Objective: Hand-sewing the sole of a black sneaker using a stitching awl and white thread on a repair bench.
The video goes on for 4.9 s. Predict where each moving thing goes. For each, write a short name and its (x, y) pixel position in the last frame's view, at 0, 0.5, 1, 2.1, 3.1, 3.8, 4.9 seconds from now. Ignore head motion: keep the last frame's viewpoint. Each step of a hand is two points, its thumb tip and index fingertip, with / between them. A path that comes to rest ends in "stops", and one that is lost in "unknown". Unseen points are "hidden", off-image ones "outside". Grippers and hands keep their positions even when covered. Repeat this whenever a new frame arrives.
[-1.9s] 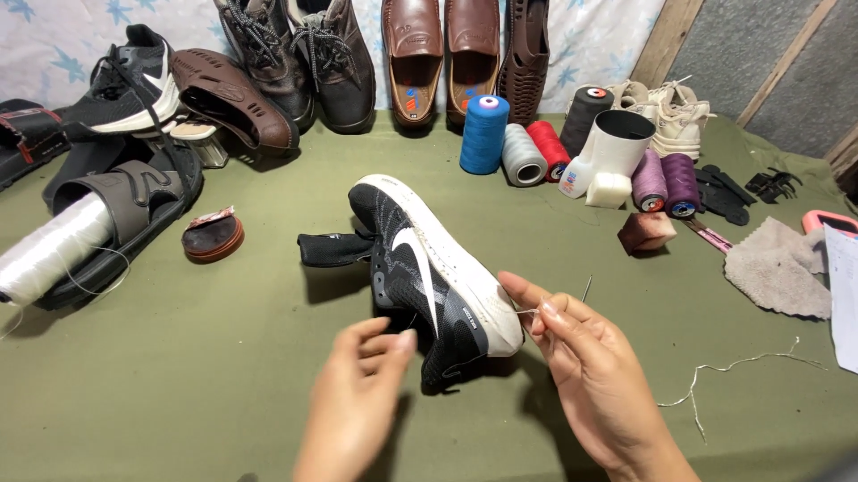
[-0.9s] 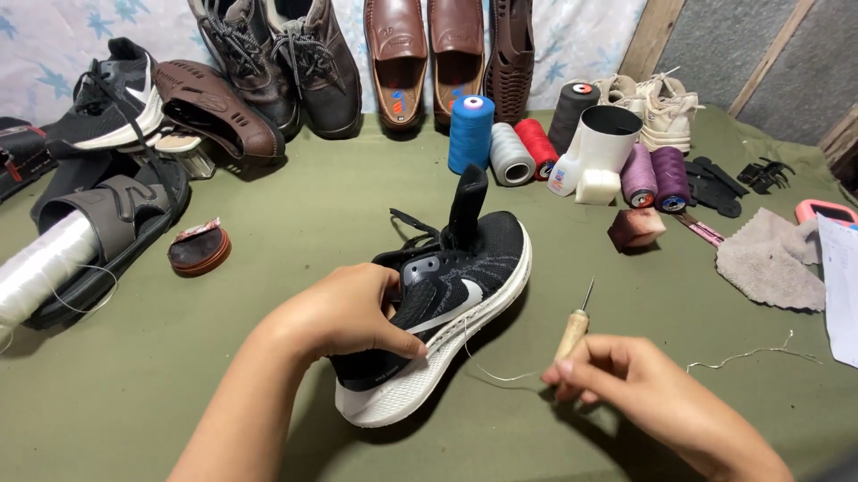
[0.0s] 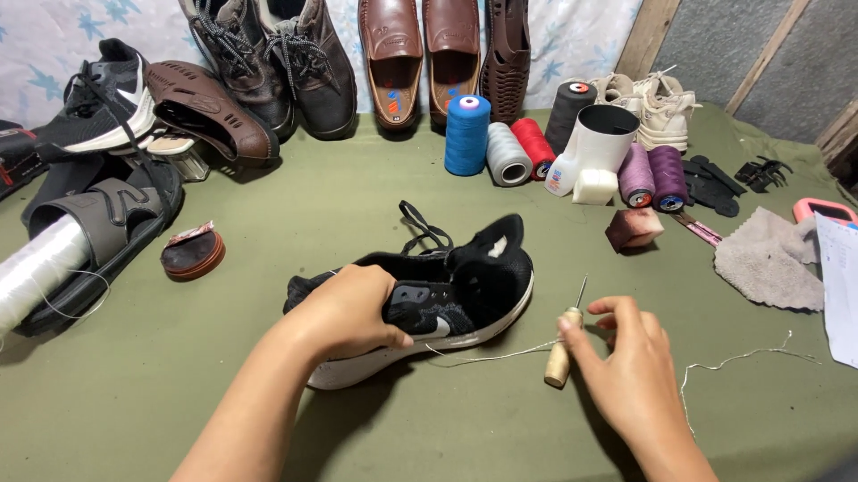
black sneaker with white sole: (418, 305) (427, 321) (417, 314) (420, 320) (413, 311) stops
wooden-handled stitching awl: (564, 343) (571, 342) (608, 323) (528, 366) (511, 374) (486, 367) (488, 374)
white stitching thread: (499, 356) (517, 346) (528, 330) (451, 332) stops
left hand: (405, 345)/(378, 322) (421, 328)/(423, 314) (413, 319)/(411, 305) (422, 331)/(423, 309) (417, 319)/(416, 303) (414, 316)/(411, 299) (419, 316)/(407, 302)
right hand: (562, 327)/(586, 318) (563, 344)/(593, 333) (607, 335)/(620, 310) (538, 375)/(520, 347) (520, 388)/(500, 363) (493, 384)/(472, 357) (489, 388)/(486, 369)

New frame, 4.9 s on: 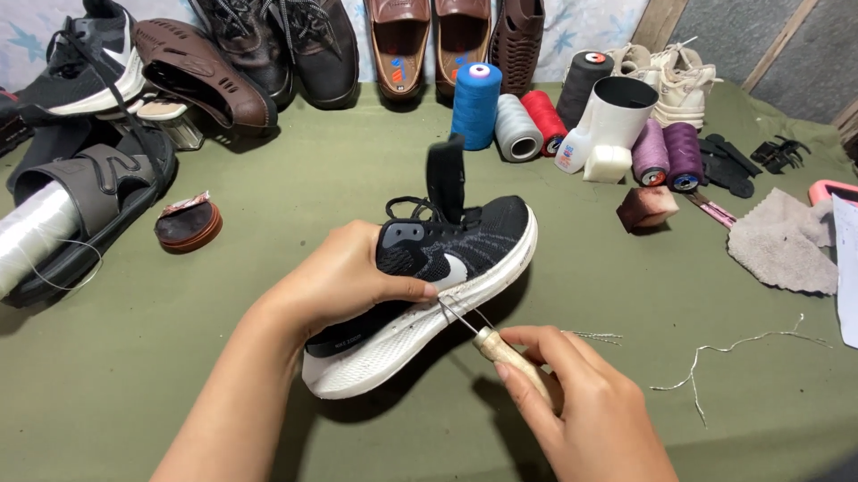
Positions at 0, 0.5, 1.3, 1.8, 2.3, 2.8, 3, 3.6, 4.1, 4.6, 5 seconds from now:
black sneaker with white sole: (426, 288) (431, 264) (437, 271) (436, 267) (430, 264) (430, 267) (433, 271) (442, 280) (439, 272) (440, 265) (440, 259)
wooden-handled stitching awl: (504, 355) (502, 345) (511, 346) (510, 344) (506, 344) (505, 346) (506, 350) (508, 358) (512, 353) (496, 344) (488, 348)
white stitching thread: (579, 335) (579, 335) (298, 364) (286, 346) (280, 352) (282, 360) (284, 372) (299, 384) (297, 375) (567, 334) (555, 335)
left hand: (432, 294)/(420, 280) (437, 331)/(444, 339) (412, 355)/(429, 355) (405, 354)/(418, 329) (396, 349)/(416, 324) (403, 349)/(421, 330) (413, 349)/(426, 334) (425, 365)/(435, 347) (422, 351)/(430, 337) (411, 316)/(423, 310) (408, 314)/(417, 308)
right hand: (505, 369)/(501, 349) (512, 361)/(508, 337) (523, 362)/(512, 331) (523, 358)/(504, 329) (521, 359)/(506, 332) (521, 358)/(503, 339) (526, 361)/(506, 345) (527, 367)/(504, 354) (540, 367)/(512, 335) (503, 356)/(491, 319) (498, 357)/(483, 329)

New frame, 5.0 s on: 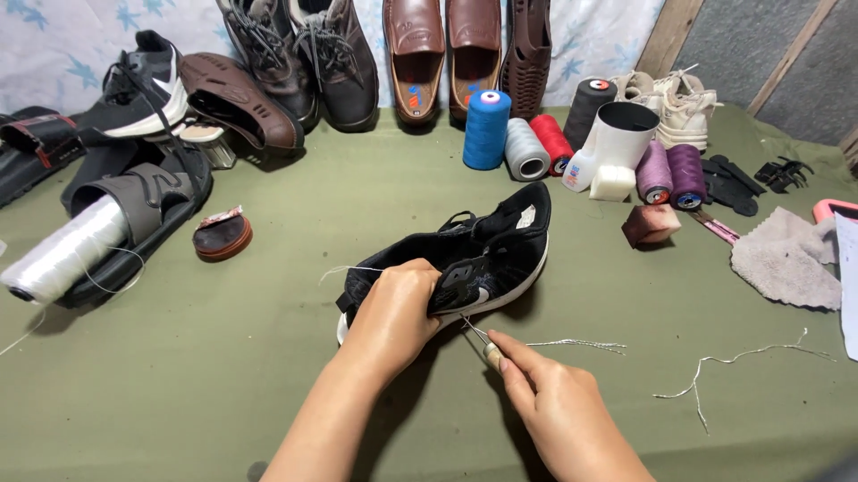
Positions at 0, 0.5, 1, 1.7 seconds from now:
wooden-handled stitching awl: (493, 355) (521, 356) (515, 354) (513, 349)
white stitching thread: (556, 343) (495, 331) (486, 325) (480, 320)
right hand: (502, 363)/(489, 337) (535, 369)/(517, 339) (525, 366)/(509, 338) (525, 355)/(505, 337)

